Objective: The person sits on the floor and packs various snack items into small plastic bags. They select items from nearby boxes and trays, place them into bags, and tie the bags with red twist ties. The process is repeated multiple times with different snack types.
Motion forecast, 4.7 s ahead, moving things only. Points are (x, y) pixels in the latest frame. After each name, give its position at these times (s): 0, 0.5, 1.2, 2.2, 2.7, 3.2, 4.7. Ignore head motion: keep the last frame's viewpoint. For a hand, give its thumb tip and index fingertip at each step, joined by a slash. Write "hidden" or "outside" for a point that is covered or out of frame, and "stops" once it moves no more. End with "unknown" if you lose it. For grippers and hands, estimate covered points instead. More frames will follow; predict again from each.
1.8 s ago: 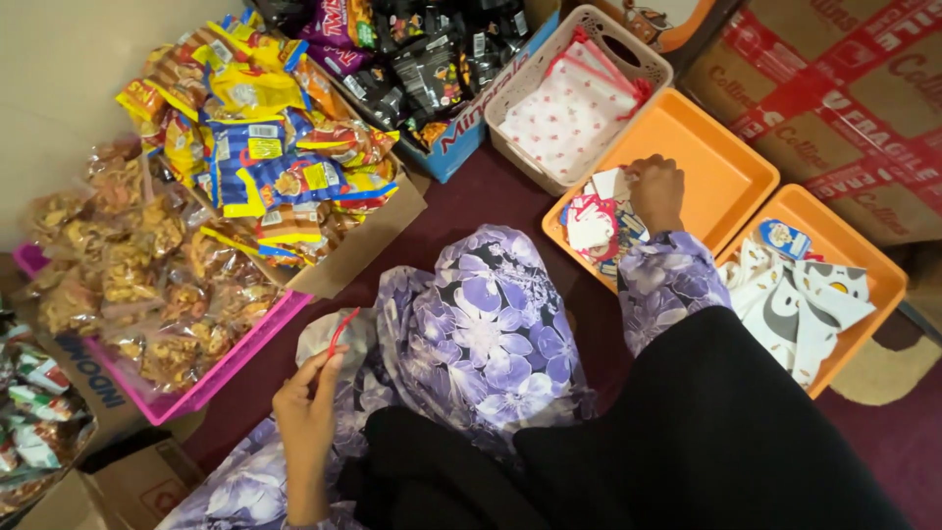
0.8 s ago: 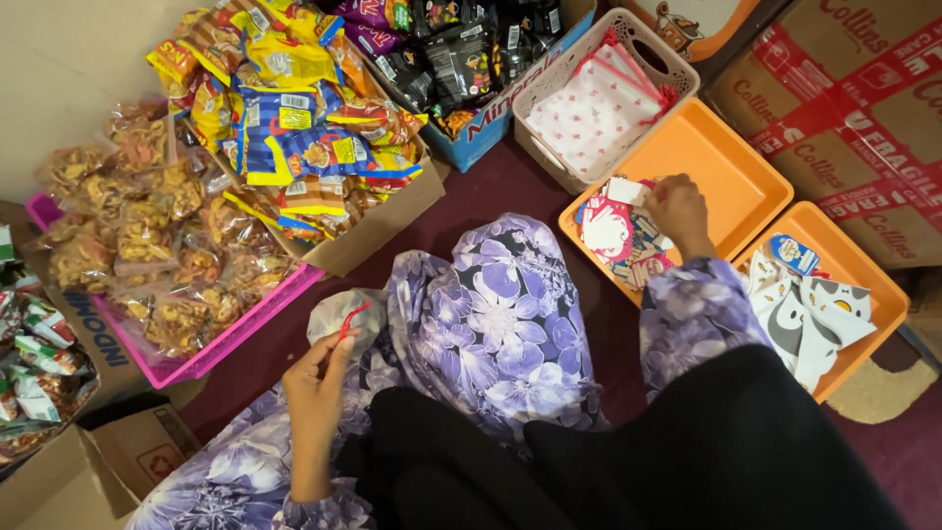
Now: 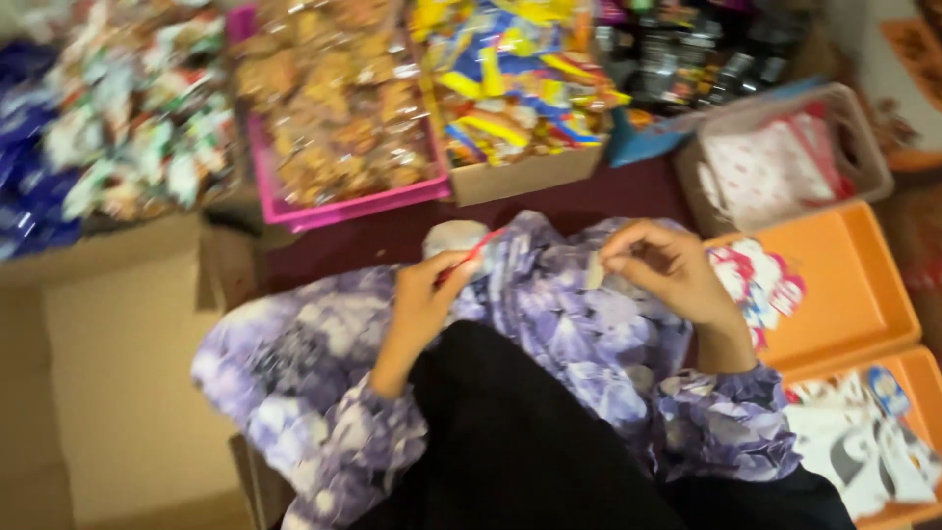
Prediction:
filled drawstring bag with red string: (456, 250) (430, 257) (428, 255) (445, 262) (413, 234) (444, 243) (459, 235)
white paper gift tag: (595, 271) (474, 266) (464, 254) (434, 257) hidden hidden (495, 259)
left hand: (471, 267)/(474, 258) (463, 274)/(468, 267) (457, 267)/(469, 258) (424, 255)/(437, 231) (428, 236)/(441, 197) (428, 256)/(447, 247) (350, 271)/(361, 280)
right hand: (604, 264)/(601, 253) (481, 266)/(469, 250) (468, 252)/(456, 240) (510, 230)/(497, 228) (437, 270)/(428, 269) (458, 244)/(456, 237) (558, 186)/(560, 174)

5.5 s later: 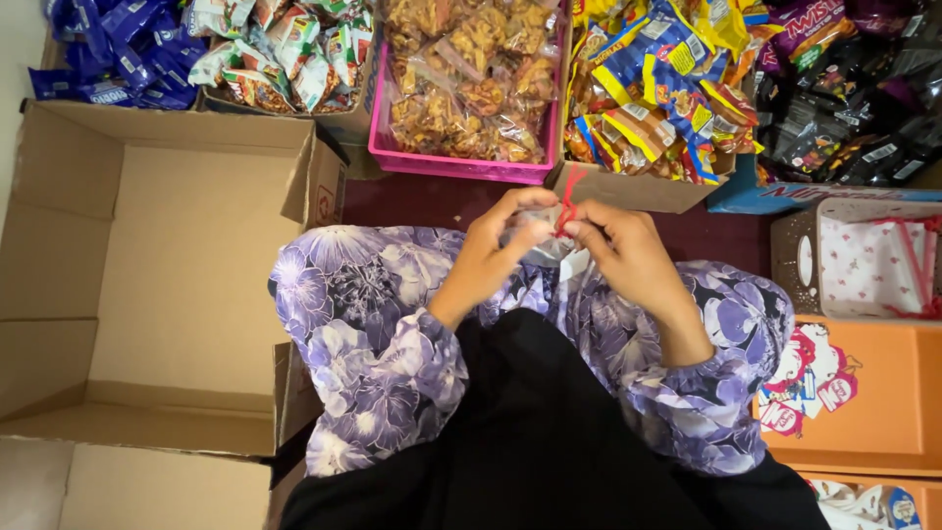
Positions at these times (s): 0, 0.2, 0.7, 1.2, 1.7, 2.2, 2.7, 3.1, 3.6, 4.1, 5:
filled drawstring bag with red string: (545, 236) (544, 254) (528, 271) (172, 390) outside outside outside outside hidden hidden hidden
white paper gift tag: (574, 265) (574, 265) (564, 274) (227, 344) outside outside outside outside hidden hidden hidden
left hand: (550, 227)/(557, 197) (551, 253)/(560, 231) (526, 233)/(534, 235) (91, 381)/(137, 352) outside outside outside (122, 413)/(76, 426) (449, 265)/(449, 241) (468, 276)/(474, 265) (467, 274)/(470, 260)
right hand: (565, 225)/(563, 234) (566, 222)/(562, 233) (632, 167)/(632, 133) (565, 166)/(561, 151) (410, 172)/(401, 168) (328, 191)/(316, 185) (318, 221)/(310, 214) (348, 234)/(335, 228) (637, 223)/(631, 208) (880, 278)/(879, 269) (897, 280)/(885, 273)

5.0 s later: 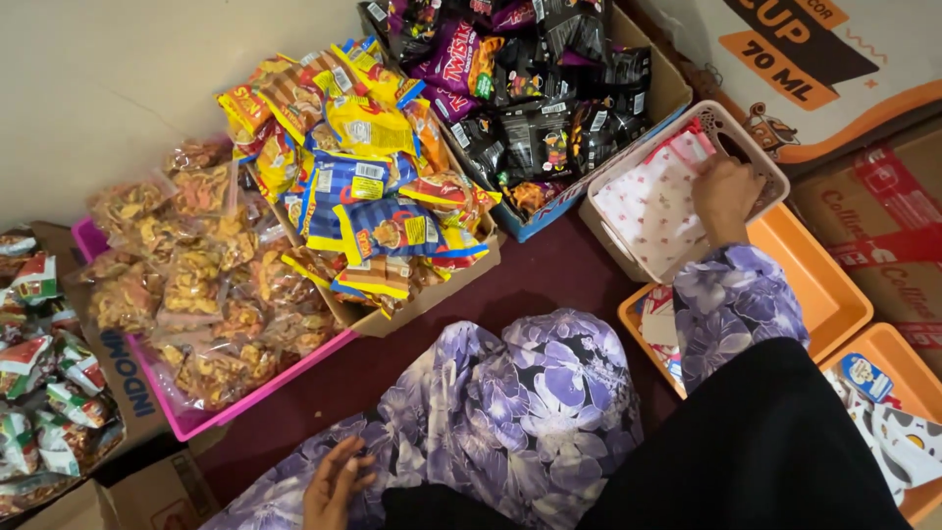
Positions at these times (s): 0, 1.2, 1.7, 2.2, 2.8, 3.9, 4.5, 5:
translucent pink-dotted drawstring bag: (658, 203) (352, 463) (290, 523) (305, 517) (332, 518) (369, 414) (389, 409) (400, 421)
left hand: (353, 463)/(352, 439) (356, 494)/(341, 459) (334, 498)/(337, 486) (344, 489)/(354, 479) (336, 491)/(298, 488) (393, 488)/(385, 455) (401, 485)/(394, 443) (384, 464)/(375, 431)
right hand: (713, 173)/(702, 171) (394, 434)/(397, 419) (365, 487)/(373, 471) (371, 481)/(384, 474) (381, 464)/(392, 451) (421, 396)/(439, 395) (419, 429)/(421, 419) (409, 453)/(399, 443)

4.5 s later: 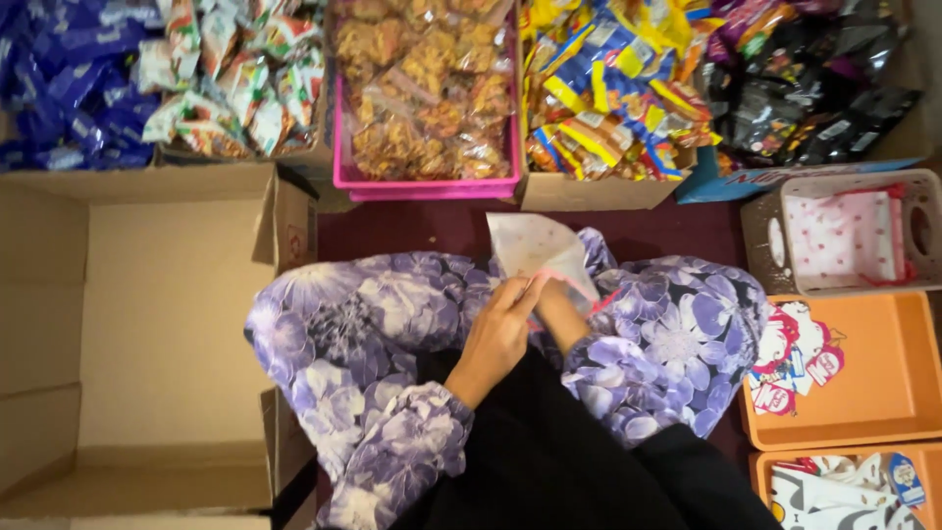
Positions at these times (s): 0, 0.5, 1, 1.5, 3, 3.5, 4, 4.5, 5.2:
translucent pink-dotted drawstring bag: (540, 256) (557, 264) (603, 251) (836, 157) (786, 178) (668, 206) (574, 220) (513, 261) (506, 267)
black and purple snack packet: hidden hidden hidden (875, 74) (896, 151) (750, 230) (631, 274) (561, 300) (539, 322)
left hand: (521, 317)/(545, 278) (520, 291)/(534, 260) (557, 270)/(584, 239) (801, 133)/(816, 124) (798, 181)/(795, 152) (662, 217)/(695, 154) (564, 262)/(608, 241) (513, 304)/(537, 275) (540, 356)/(531, 301)
right hand: (513, 303)/(513, 299) (524, 304)/(519, 293) (745, 182)/(737, 168) (843, 98)/(860, 64) (864, 198)/outside (750, 244)/(751, 199) (650, 255)/(617, 242) (602, 292)/(592, 240) (548, 313)/(545, 285)

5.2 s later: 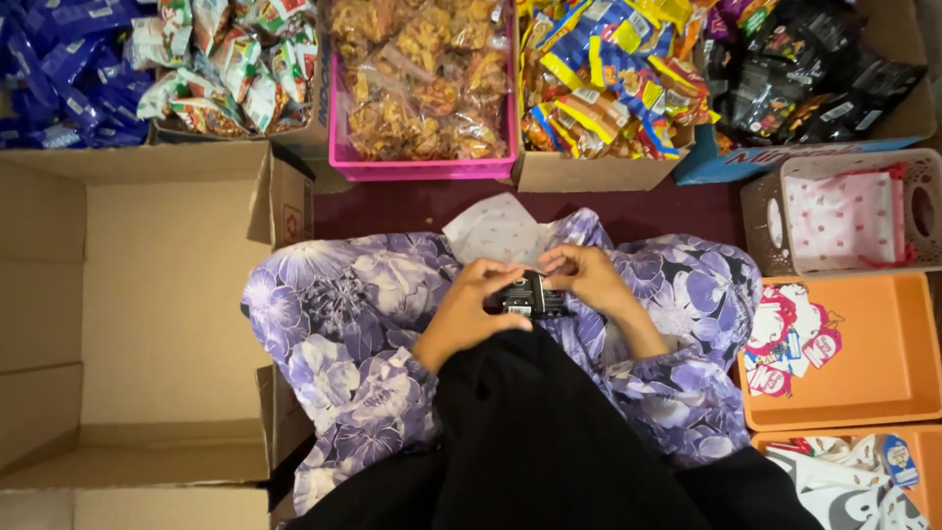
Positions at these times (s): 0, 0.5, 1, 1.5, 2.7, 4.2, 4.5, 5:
translucent pink-dotted drawstring bag: (497, 240) (485, 226) (492, 225) (522, 243) (607, 200) (510, 242) (488, 242) (496, 247)
black and purple snack packet: (530, 296) (508, 278) (502, 270) (571, 249) (595, 199) hidden hidden hidden
blue and yellow snack packet: (634, 88) (634, 88) (634, 88) (634, 88) (664, 85) (566, 285) (538, 271) (514, 257)
left hand: (530, 328)/(522, 273) (492, 308)/(487, 266) (493, 275)/(480, 251) (564, 247)/(580, 224) (575, 208)/(608, 173) (525, 288)/(554, 234) (518, 295)/(546, 243) (536, 306)/(558, 246)
right hand: (540, 288)/(538, 261) (531, 285)/(530, 247) (526, 273)/(533, 264) (565, 251)/(604, 223) (672, 112)/(684, 56) (575, 280)/(578, 265) (559, 262)/(561, 248) (543, 287)/(561, 244)

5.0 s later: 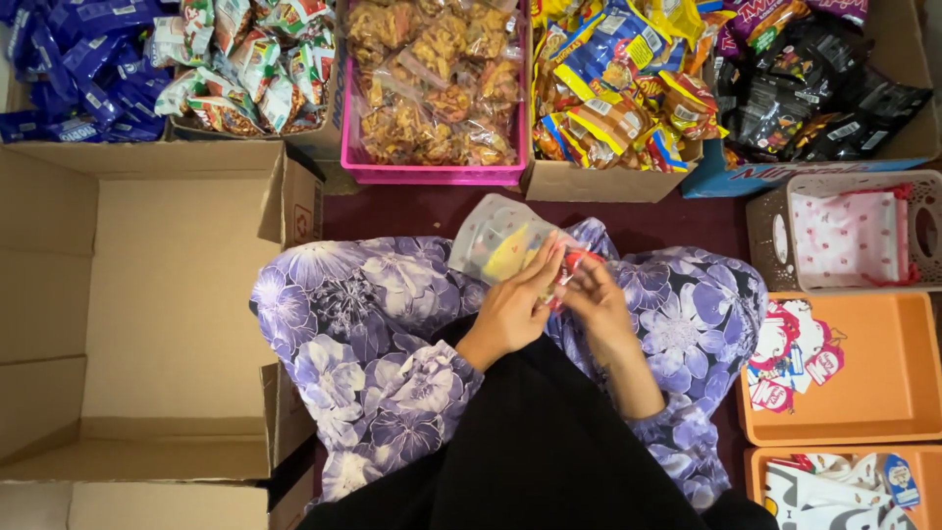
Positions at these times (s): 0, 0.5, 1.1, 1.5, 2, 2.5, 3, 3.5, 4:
translucent pink-dotted drawstring bag: (505, 247) (517, 239) (526, 244) (524, 246) (526, 252) (521, 245) (519, 243) (502, 237) (440, 233)
black and purple snack packet: hidden hidden hidden hidden hidden hidden hidden (485, 253) (440, 249)
blue and yellow snack packet: (523, 258) (524, 251) (519, 252) (516, 252) hidden hidden hidden hidden (430, 229)
left hand: (543, 307)/(568, 247) (549, 316)/(591, 268) (531, 312)/(567, 261) (530, 309)/(564, 257) (530, 310)/(571, 268) (502, 279)/(515, 255) (493, 284)/(519, 254) (467, 258)/(491, 224) (404, 255)/(423, 218)
right hand: (551, 289)/(569, 246) (553, 280)/(568, 260) (538, 269)/(538, 262) (542, 281)/(554, 253) (533, 285)/(543, 267) (511, 261)/(519, 264) (524, 260)/(522, 260) (496, 244)/(487, 241) (464, 257)/(466, 263)

